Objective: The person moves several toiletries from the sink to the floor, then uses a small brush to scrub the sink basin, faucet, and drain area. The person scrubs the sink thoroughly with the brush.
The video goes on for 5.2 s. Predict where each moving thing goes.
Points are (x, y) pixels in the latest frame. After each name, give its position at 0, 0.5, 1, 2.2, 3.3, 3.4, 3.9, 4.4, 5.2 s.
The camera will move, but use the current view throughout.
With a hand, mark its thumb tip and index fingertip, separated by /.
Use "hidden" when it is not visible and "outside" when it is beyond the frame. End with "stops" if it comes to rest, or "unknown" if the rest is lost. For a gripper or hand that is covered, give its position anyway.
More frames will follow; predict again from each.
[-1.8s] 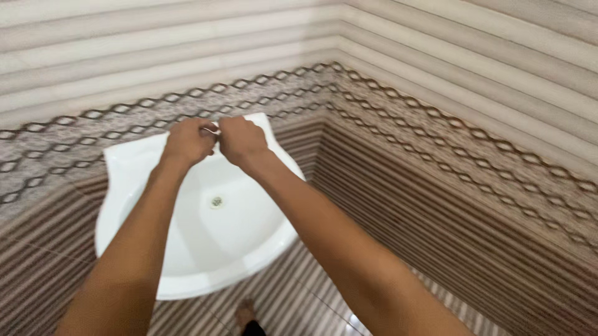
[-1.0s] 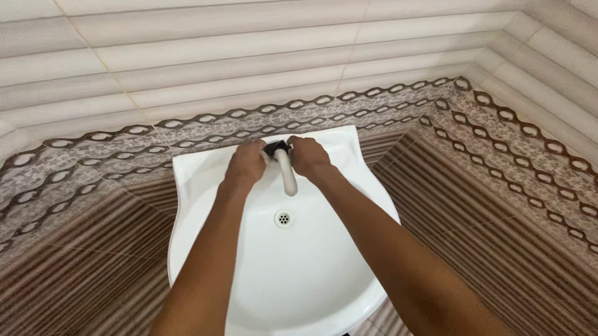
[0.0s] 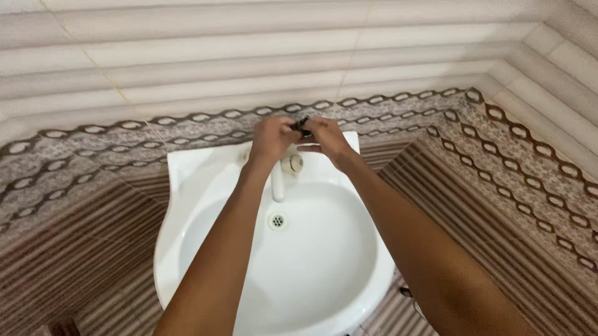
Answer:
small black scrub brush: (300, 127) (321, 156) (319, 155) (314, 153) (318, 155) (317, 156) (329, 161) (338, 172) (335, 156)
left hand: (297, 133)/(293, 125) (312, 163)/(312, 155) (302, 186)/(304, 165) (305, 179)/(307, 160) (312, 169)/(307, 171) (312, 168)/(308, 170) (316, 167)/(313, 169) (316, 171)/(319, 160) (314, 168)/(314, 156)
right hand: (304, 123)/(300, 130) (325, 152)/(314, 143) (325, 165)/(319, 158) (320, 155)/(317, 153) (323, 155)/(321, 152) (325, 154)/(319, 151) (335, 154)/(330, 154) (344, 163)/(336, 162) (342, 150)/(336, 149)

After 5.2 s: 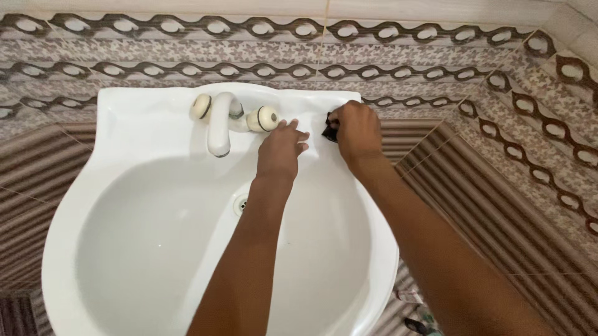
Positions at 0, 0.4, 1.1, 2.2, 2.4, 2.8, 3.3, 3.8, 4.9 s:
small black scrub brush: (331, 130) (313, 139) (274, 132) (246, 144) (247, 141) (249, 137) (243, 139) (237, 142) (152, 132)
left hand: (299, 145)/(303, 128) (264, 163)/(273, 147) (244, 169)/(261, 148) (215, 163)/(238, 152) (198, 162)/(218, 150) (203, 160)/(218, 147) (204, 152)/(215, 143) (165, 166)/(182, 154) (132, 159)/(69, 121)
right hand: (342, 121)/(334, 120) (314, 149)/(312, 142) (277, 142)/(273, 131) (257, 175)/(244, 149) (274, 162)/(271, 150) (244, 160)/(246, 138) (254, 152)/(252, 141) (242, 166)/(235, 149) (163, 160)/(149, 143)

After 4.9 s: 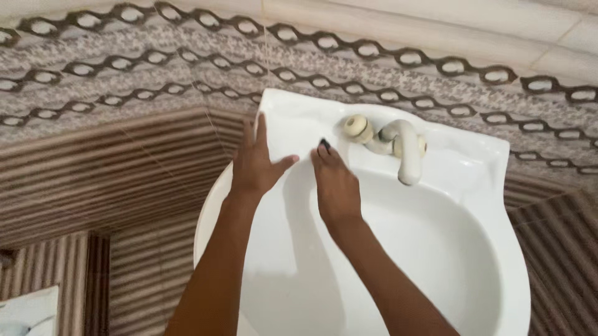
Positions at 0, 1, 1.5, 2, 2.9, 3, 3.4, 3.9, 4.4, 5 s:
small black scrub brush: (325, 146) (295, 139) (289, 127) (283, 133) (271, 139) (264, 184) (279, 126) (232, 188) (228, 205) (225, 213)
left hand: (297, 163)/(260, 118) (291, 167)/(254, 124) (292, 165)/(256, 123) (286, 175)/(259, 128) (287, 177)/(268, 133) (275, 187)/(262, 147) (266, 196)/(243, 157) (250, 220)/(228, 172) (248, 213)/(230, 167) (243, 216)/(231, 176)
right hand: (326, 174)/(318, 155) (313, 154)/(297, 134) (302, 130)/(288, 123) (290, 139)/(280, 136) (277, 147)/(271, 141) (270, 175)/(262, 172) (281, 128)/(277, 123) (242, 192)/(227, 188) (241, 207)/(226, 202) (237, 211)/(226, 212)

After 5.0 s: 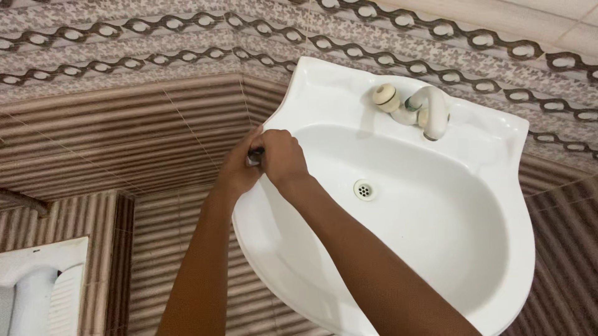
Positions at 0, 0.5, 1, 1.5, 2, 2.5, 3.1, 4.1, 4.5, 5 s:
small black scrub brush: (255, 154) (254, 152) (237, 175) (220, 205) (226, 189) (229, 190) (214, 241) (200, 204) (210, 258) (235, 188)
left hand: (269, 163)/(261, 125) (271, 164)/(264, 131) (248, 179)/(245, 157) (221, 215)/(231, 200) (222, 183)/(228, 183) (224, 182)/(233, 175) (203, 232)/(216, 227) (194, 196)/(207, 195) (202, 255)/(215, 261) (220, 187)/(227, 179)
right hand: (266, 153)/(256, 153) (258, 149)/(254, 148) (242, 179)/(240, 175) (226, 209)/(224, 203) (235, 190)/(235, 187) (231, 194)/(224, 187) (216, 242)/(209, 237) (203, 210)/(196, 202) (209, 265)/(205, 257) (231, 194)/(226, 182)

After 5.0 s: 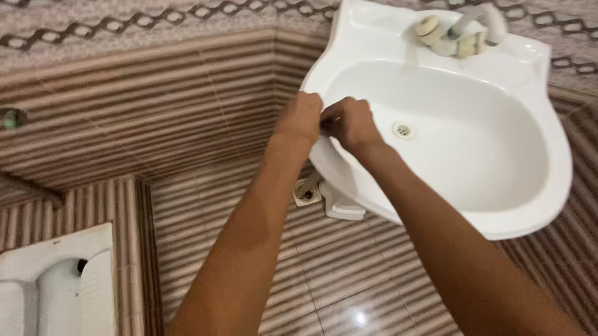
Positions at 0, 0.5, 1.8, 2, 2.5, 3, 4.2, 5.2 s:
small black scrub brush: (328, 122) (357, 191) (343, 189) (387, 213) (435, 243) (393, 226) (476, 228) (461, 240)
left hand: (311, 125)/(315, 118) (337, 191)/(339, 191) (340, 194)/(338, 194) (373, 222)/(373, 208) (404, 236)/(421, 219) (388, 225)/(406, 219) (456, 221)/(469, 221) (451, 235)/(460, 235)
right hand: (325, 128)/(319, 118) (356, 186)/(346, 186) (353, 206)/(345, 197) (397, 222)/(383, 210) (443, 251)/(441, 235) (396, 232)/(396, 220) (470, 223)/(476, 221) (467, 251)/(463, 232)

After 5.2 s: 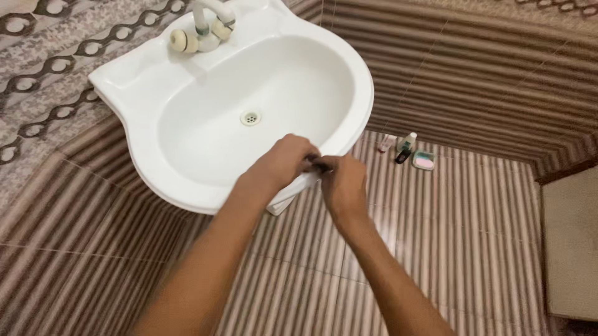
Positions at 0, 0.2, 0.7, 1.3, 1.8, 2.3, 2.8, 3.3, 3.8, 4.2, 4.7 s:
small black scrub brush: (319, 165) (301, 180) (341, 135) (356, 127) (340, 149) (357, 94) (370, 97) (370, 72) (361, 43) (363, 73) (350, 20)
left hand: (312, 167)/(317, 159) (293, 182)/(297, 176) (330, 133)/(338, 132) (342, 120)/(351, 119) (327, 145)/(341, 138) (345, 96)/(353, 89) (353, 96)/(363, 91) (355, 67)/(364, 64) (344, 38)/(348, 36) (353, 80)/(352, 71) (339, 24)/(340, 24)
right hand: (328, 168)/(314, 159) (308, 185)/(300, 174) (345, 140)/(339, 129) (360, 128)/(353, 118) (345, 150)/(336, 139) (359, 93)/(355, 85) (369, 90)/(361, 91) (372, 77)/(363, 69) (361, 39)/(354, 36) (368, 74)/(358, 69) (349, 22)/(345, 16)

